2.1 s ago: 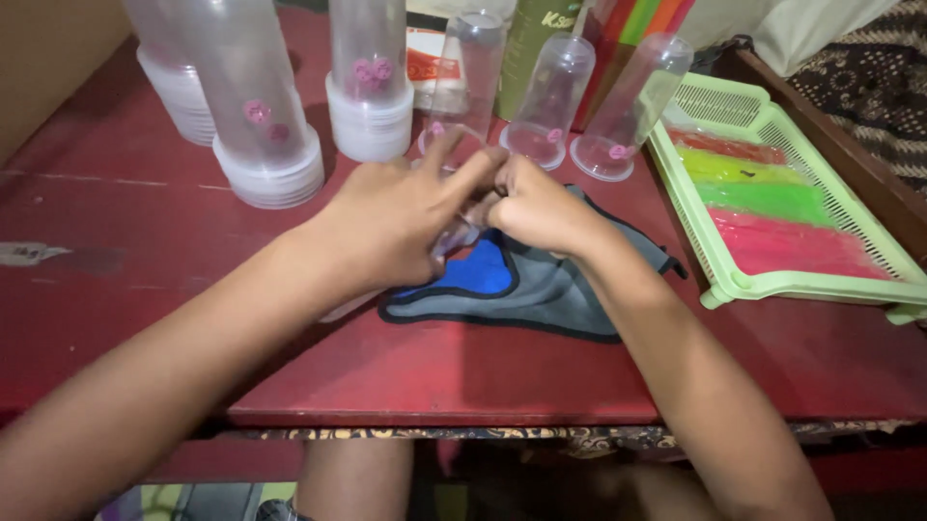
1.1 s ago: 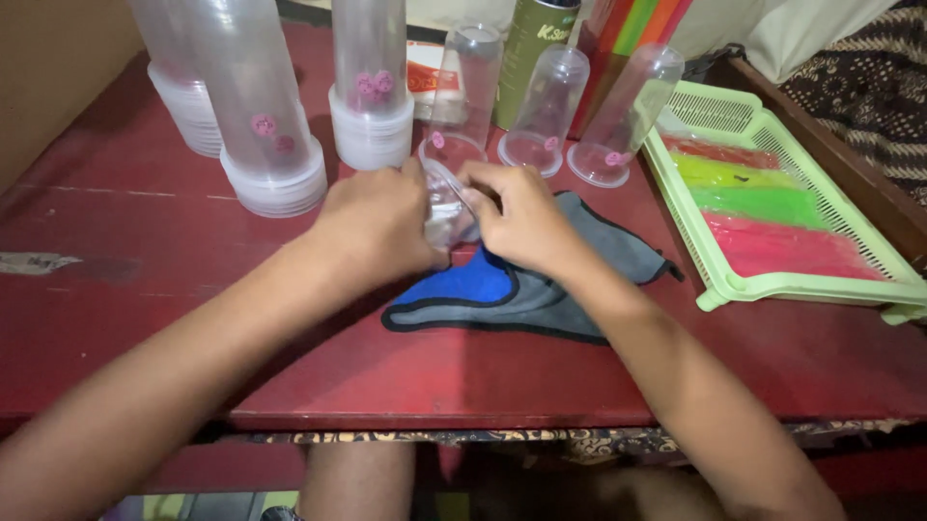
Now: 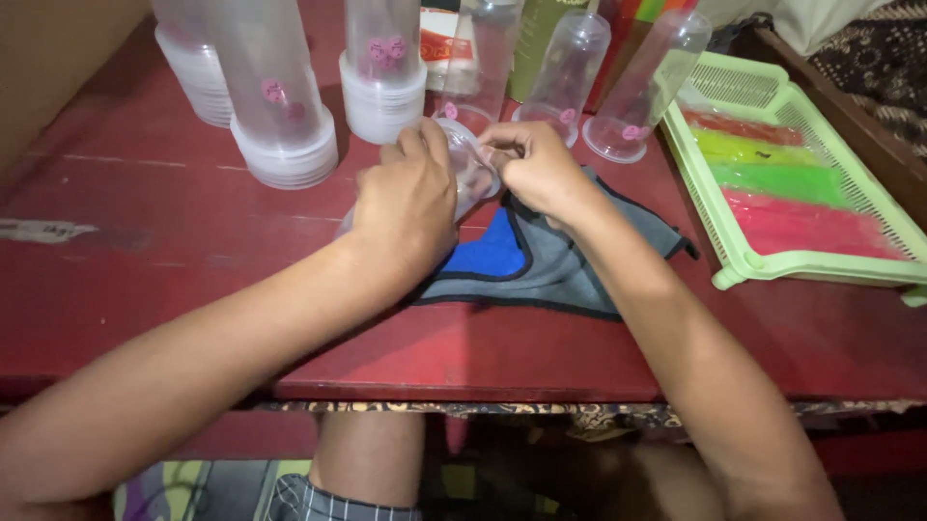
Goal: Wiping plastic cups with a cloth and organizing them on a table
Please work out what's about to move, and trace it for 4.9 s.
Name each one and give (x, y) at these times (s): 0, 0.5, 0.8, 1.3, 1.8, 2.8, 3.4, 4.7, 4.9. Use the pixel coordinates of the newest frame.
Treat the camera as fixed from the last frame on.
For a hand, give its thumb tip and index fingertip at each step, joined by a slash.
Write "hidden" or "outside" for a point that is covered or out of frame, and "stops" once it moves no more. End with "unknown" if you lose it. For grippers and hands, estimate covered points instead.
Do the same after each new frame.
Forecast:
clear plastic cup with pink sticker: (459, 181) (456, 170) (459, 176) (460, 176) (453, 155) (453, 163) (466, 162) (477, 156) (480, 157)
clear plastic cup with pink sticker: (475, 165) (477, 158) (485, 165) (487, 164) (480, 151) (484, 155) (488, 157) (496, 152) (500, 150)
left hand: (439, 195)/(420, 128) (447, 226)/(438, 124) (428, 220)/(471, 111) (449, 181)/(487, 116) (434, 207)/(496, 156) (442, 210)/(494, 160) (455, 210)/(504, 157) (479, 166)/(509, 161) (481, 163)/(516, 162)
right hand: (484, 151)/(467, 155) (499, 156)/(484, 156) (487, 170)/(471, 157) (484, 173)/(464, 169) (494, 161)/(458, 154) (499, 167)/(491, 178) (522, 182)/(502, 184) (521, 175)/(514, 179) (514, 169)/(488, 160)

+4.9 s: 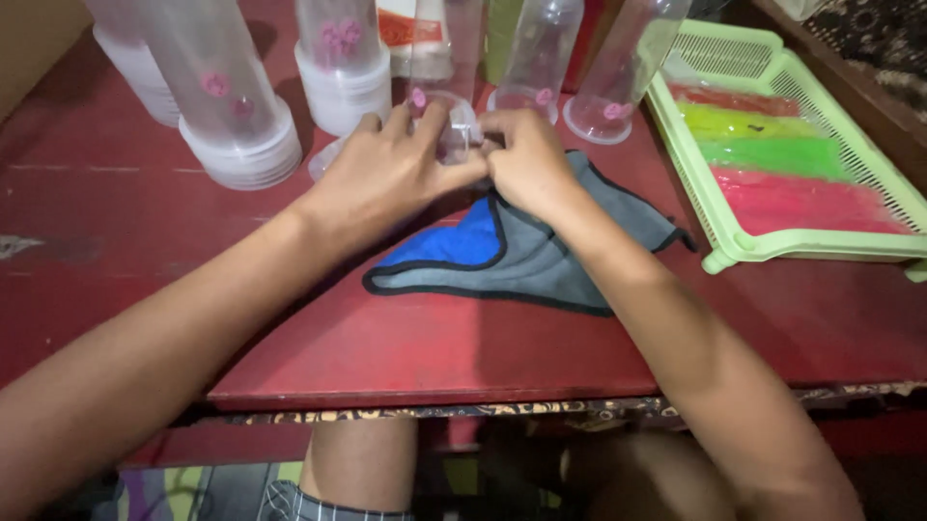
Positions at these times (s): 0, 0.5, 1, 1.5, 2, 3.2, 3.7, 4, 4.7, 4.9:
clear plastic cup with pink sticker: (446, 145) (442, 156) (429, 148) (414, 144) (417, 129) (402, 169) (420, 172) (372, 143) (365, 143) (364, 142)
clear plastic cup with pink sticker: (466, 136) (470, 140) (463, 137) (618, 62) (647, 73) (487, 98) (496, 110) (460, 81) (463, 91) (466, 86)
tall clear cup with two pink stickers: (629, 67) (629, 67) (629, 67) (672, 1) hidden (637, 57) (637, 57) (614, 72) (616, 54) (609, 65)
left hand: (444, 152)/(480, 149) (427, 164)/(480, 84) (419, 200)/(397, 125) (423, 197)/(390, 103) (440, 200)/(400, 115) (405, 234)/(432, 115) (422, 234)/(448, 167) (376, 184)/(412, 120) (361, 177)/(415, 126) (366, 181)/(425, 115)
right hand: (486, 156)/(457, 148) (497, 146)/(469, 148) (495, 132)/(472, 126) (704, 57)/(680, 77) (718, 56)/(723, 72) (532, 130)/(528, 103) (528, 119)/(512, 92) (638, 58)/(653, 26) (555, 117)/(642, 70) (559, 137)/(644, 74)

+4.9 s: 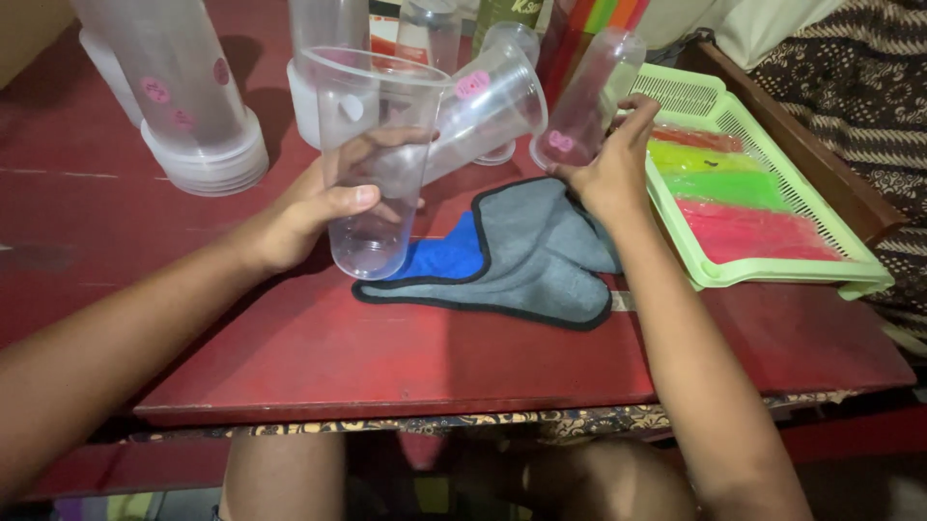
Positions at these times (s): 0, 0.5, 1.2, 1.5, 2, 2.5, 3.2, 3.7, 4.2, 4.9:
clear plastic cup with pink sticker: (372, 162) (381, 170) (347, 137) (337, 126) (334, 127) (352, 138) (351, 134) (366, 155) (371, 155) (373, 149)
clear plastic cup with pink sticker: (471, 116) (475, 136) (445, 93) (440, 79) (436, 83) (464, 92) (448, 85) (475, 94) (540, 34) (579, 13)
tall clear cup with two pink stickers: (589, 101) (591, 100) (597, 102) (614, 70) stops
short clear cup with pink sticker: (501, 84) (501, 84) (501, 84) (501, 84) (513, 95) (505, 114) (499, 103) stops
left hand: (376, 199)/(428, 139) (378, 209)/(431, 158) (351, 160)/(396, 111) (342, 143)/(387, 99) (340, 149)/(383, 101) (357, 164)/(403, 114) (355, 159)/(399, 111) (369, 190)/(379, 85) (374, 179)/(395, 132) (372, 175)/(392, 143)
right hand: (542, 163)/(620, 111) (584, 160)/(629, 113) (580, 133)/(652, 80) (505, 117)/(517, 35) (513, 92)/(540, 46) (534, 114)/(528, 36) (531, 72)/(526, 28) (536, 62)/(536, 36) (593, 54)/(622, 32) (529, 63)/outside

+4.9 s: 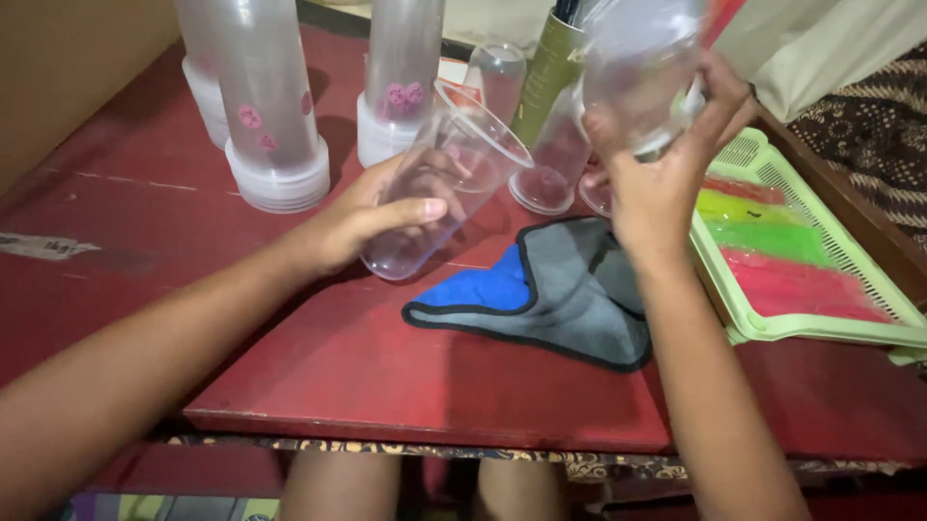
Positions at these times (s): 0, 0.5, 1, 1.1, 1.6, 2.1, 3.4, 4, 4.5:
clear plastic cup with pink sticker: (442, 185) (434, 190) (418, 217) (417, 219) (421, 228) (444, 189) (430, 171) (466, 197) (471, 172)
clear plastic cup with pink sticker: (645, 72) (404, 5) outside (233, 24) (262, 46) stops
grey and blue cloth with black trim: (547, 297) (547, 297) (547, 297) (547, 297) (547, 297) (547, 297) (593, 294) (637, 275) (611, 263)
left hand: (441, 209)/(458, 180) (445, 191)/(448, 169) (438, 197)/(450, 192) (436, 203)/(454, 197) (443, 207)/(456, 174) (446, 193)/(451, 164) (435, 166)/(440, 144) (455, 194)/(461, 148) (447, 283)/(450, 136)
right hand: (591, 115)/(718, 60) (421, 10)/outside outside outside (310, 23)/outside (579, 126)/(623, 34) (462, 272)/(456, 263) (549, 184)/(550, 151) (490, 233)/(479, 208)

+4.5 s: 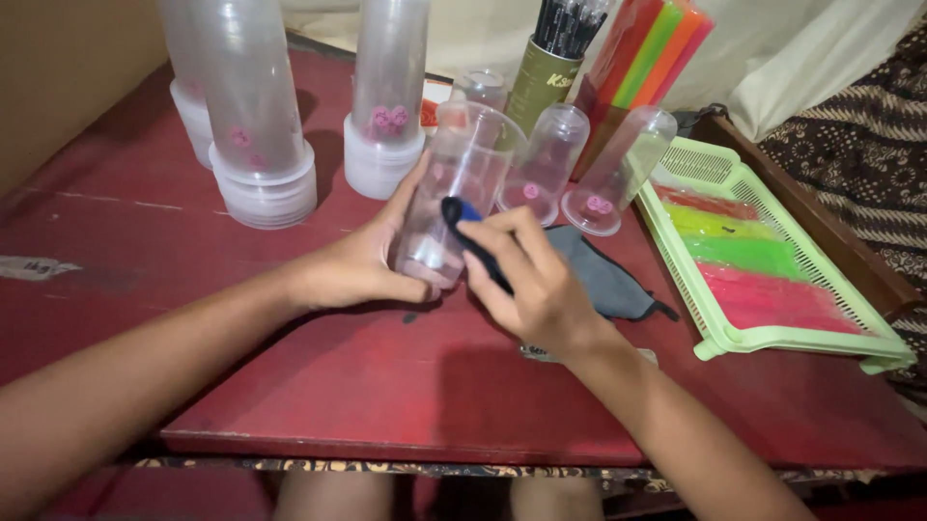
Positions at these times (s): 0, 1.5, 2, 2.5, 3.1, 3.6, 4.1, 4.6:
clear plastic cup with pink sticker: (453, 195) (470, 204) (474, 194) (476, 219) (476, 199) (479, 222) (481, 197) (479, 192)
grey and blue cloth with black trim: (591, 282) (617, 297) (609, 293) (628, 317) (606, 287) (590, 319) (616, 291) (619, 296)
left hand: (430, 304)/(433, 160) (452, 304)/(450, 152) (452, 299)/(454, 139) (445, 313)/(467, 167) (451, 302)/(448, 141) (456, 315)/(472, 168) (453, 300)/(463, 151) (455, 295)/(461, 144)
right hand: (471, 255)/(460, 231) (469, 264)/(458, 237) (462, 273)/(444, 256) (533, 202)/(529, 179) (458, 277)/(444, 256) (542, 192)/(540, 166) (474, 261)/(459, 230) (466, 282)/(460, 275)

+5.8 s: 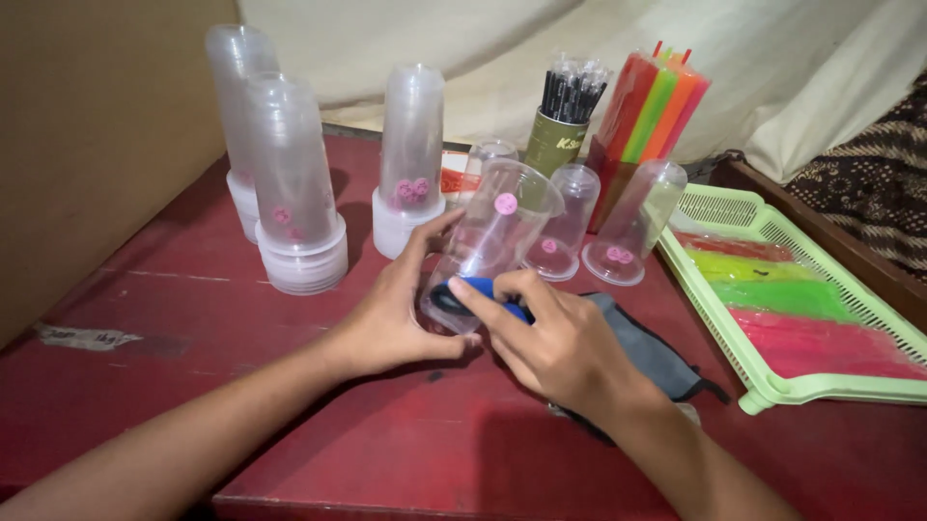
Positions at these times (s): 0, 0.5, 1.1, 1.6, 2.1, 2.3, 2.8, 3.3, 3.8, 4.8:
clear plastic cup with pink sticker: (488, 246) (490, 237) (500, 258) (507, 238) (500, 256) (501, 265) (497, 262) (507, 257) (507, 261) (450, 275)
grey and blue cloth with black trim: (637, 350) (646, 357) (597, 363) (638, 350) (591, 373) (599, 371) (597, 375) (642, 358) (645, 358) (636, 368)
left hand: (475, 341)/(464, 210) (467, 332)/(472, 207) (461, 342)/(494, 224) (473, 332)/(471, 212) (478, 342)/(487, 222) (475, 347)/(492, 228) (475, 344)/(479, 211) (478, 342)/(479, 233) (476, 334)/(481, 236) (450, 317)/(447, 234)
right hand: (494, 314)/(461, 283) (501, 309)/(464, 281) (574, 245)/(559, 201) (488, 313)/(463, 277) (549, 264)/(525, 223) (571, 248)/(560, 198) (557, 254)/(551, 218) (498, 318)/(467, 287) (501, 320)/(468, 308) (532, 291)/(506, 250)

